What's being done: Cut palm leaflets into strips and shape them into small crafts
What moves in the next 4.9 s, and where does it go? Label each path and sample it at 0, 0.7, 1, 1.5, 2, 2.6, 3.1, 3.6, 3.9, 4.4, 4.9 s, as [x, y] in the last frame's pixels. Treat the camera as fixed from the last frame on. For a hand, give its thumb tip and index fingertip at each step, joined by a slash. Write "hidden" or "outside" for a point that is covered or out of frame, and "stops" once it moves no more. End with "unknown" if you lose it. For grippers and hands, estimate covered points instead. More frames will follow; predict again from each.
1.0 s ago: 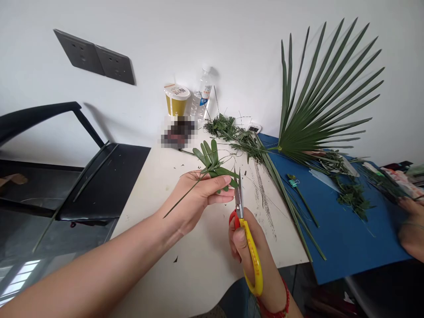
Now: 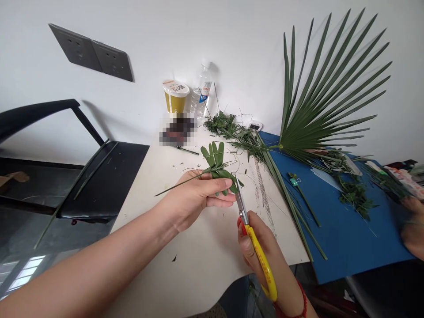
scissors with yellow and red handles: [248, 228] [249, 229] [249, 229] [254, 228] [266, 185] [273, 188] [251, 197] [236, 207] [227, 213] [228, 213] [229, 217]
woven palm leaf dragonfly: [216, 169] [219, 170] [219, 170] [214, 167] [223, 176] [238, 166] [216, 165] [204, 159] stops
left hand: [235, 181]/[229, 187] [236, 183]/[229, 190] [236, 183]/[228, 190] [231, 177]/[225, 181] [238, 189]/[234, 195] [245, 196]/[245, 185] [232, 175]/[221, 171] [221, 168]/[201, 155] [219, 167]/[199, 153] [221, 168]/[199, 154] [222, 168]/[202, 153]
right hand: [235, 237]/[244, 240] [238, 236]/[248, 242] [237, 236]/[249, 241] [249, 232]/[246, 241] [243, 190]/[251, 190] [249, 186]/[254, 189] [237, 198]/[236, 208] unknown

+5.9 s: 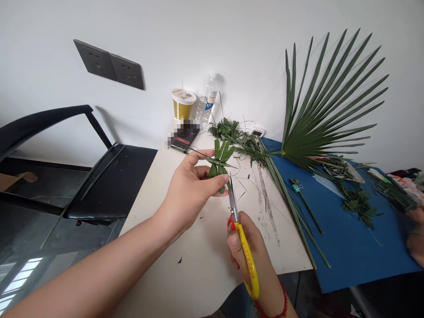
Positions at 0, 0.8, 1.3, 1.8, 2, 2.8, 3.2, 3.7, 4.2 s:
scissors with yellow and red handles: [237, 225] [253, 223] [238, 218] [295, 177] [288, 181] [239, 210] [231, 212] stops
woven palm leaf dragonfly: [218, 163] [217, 166] [224, 181] [239, 168] [233, 168] [215, 164] [216, 166] [218, 168] [217, 169]
left hand: [232, 176]/[216, 156] [229, 174]/[214, 160] [235, 188]/[223, 175] [241, 181]/[236, 176] [250, 193]/[246, 181] [234, 173]/[222, 177] [234, 175]/[224, 178] [234, 177]/[226, 179] [231, 177]/[225, 178]
right hand: [226, 230]/[234, 238] [231, 224]/[242, 226] [237, 210]/[234, 204] [259, 178]/[270, 179] [269, 180]/[264, 187] [227, 210]/[224, 217] [218, 212]/[219, 216] [220, 209]/[220, 214] [220, 209]/[217, 210]

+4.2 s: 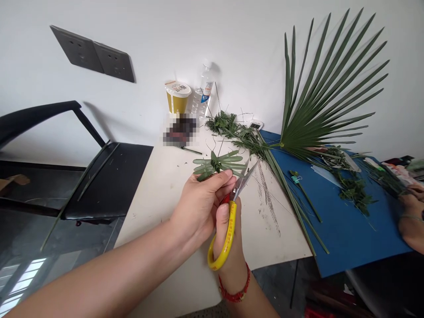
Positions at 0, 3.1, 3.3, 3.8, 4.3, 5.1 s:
scissors with yellow and red handles: [232, 204] hidden [239, 214] [239, 217] [244, 218] [240, 218]
left hand: [231, 171]/[225, 173] [236, 171]/[221, 163] [236, 170]/[222, 164] [236, 170]/[221, 162] [232, 169]/[221, 164] [236, 172]/[223, 171]

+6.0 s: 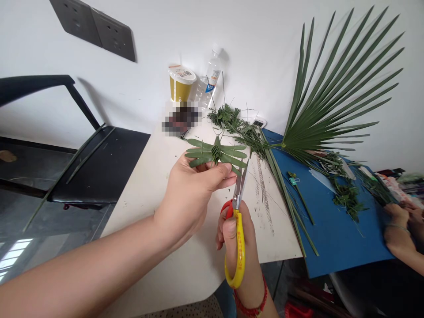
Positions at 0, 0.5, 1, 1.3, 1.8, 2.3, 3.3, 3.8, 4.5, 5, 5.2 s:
scissors with yellow and red handles: [236, 212] [236, 213] [236, 212] [236, 212] [236, 213] [235, 211] [238, 215] [239, 217] [239, 218] [265, 212] [239, 214]
woven palm leaf dragonfly: [216, 153] [216, 152] [215, 152] [215, 152] [216, 151] [214, 152] [218, 150] [220, 150] [221, 149] [223, 159] [223, 163]
left hand: [237, 165]/[224, 166] [236, 165]/[221, 164] [236, 164]/[220, 164] [236, 164]/[220, 164] [237, 164]/[219, 162] [236, 164]/[221, 163] [236, 164]/[215, 158] [237, 165]/[220, 156] [235, 166]/[220, 156] [236, 174]/[225, 169] [237, 177]/[224, 172]
right hand: [226, 218]/[225, 223] [226, 219]/[227, 226] [226, 219]/[224, 223] [226, 218]/[223, 221] [228, 218]/[223, 224] [226, 217]/[222, 221] [230, 221]/[229, 230] [227, 225]/[231, 231] [227, 225]/[232, 232] [246, 207]/[259, 200] [244, 199]/[242, 197]

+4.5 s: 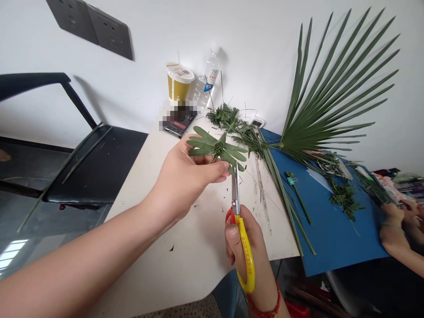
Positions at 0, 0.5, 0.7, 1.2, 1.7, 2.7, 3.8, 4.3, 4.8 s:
scissors with yellow and red handles: [237, 217] [262, 211] [237, 213] [238, 200] [308, 161] [244, 207] [245, 207] [245, 209] [248, 212]
woven palm leaf dragonfly: [219, 148] [221, 159] [220, 163] [223, 166] [242, 169] [214, 170] stops
left hand: [233, 166]/[218, 156] [233, 173]/[223, 169] [235, 177]/[222, 172] [238, 166]/[225, 170] [242, 170]/[238, 164] [232, 167]/[221, 156] [232, 168]/[223, 160] [235, 169]/[222, 157] [234, 170]/[221, 155]
right hand: [225, 224]/[229, 232] [244, 207]/[256, 199] [242, 199]/[240, 196] [248, 192]/[242, 194] [273, 176]/[291, 174] [234, 212]/[233, 211] [236, 211]/[234, 214] [239, 214]/[236, 219] [241, 217]/[237, 219]

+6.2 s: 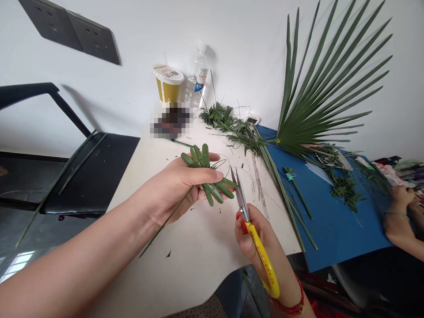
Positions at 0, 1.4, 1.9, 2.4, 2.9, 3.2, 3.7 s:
scissors with yellow and red handles: [248, 224] [244, 217] [244, 216] [244, 217] [245, 220] stops
right hand: [234, 231]/[235, 223] [236, 224]/[232, 217] [228, 221]/[231, 216] [231, 215]/[230, 212] [233, 228]/[233, 221] [231, 229]/[235, 223] [231, 229]/[239, 225]

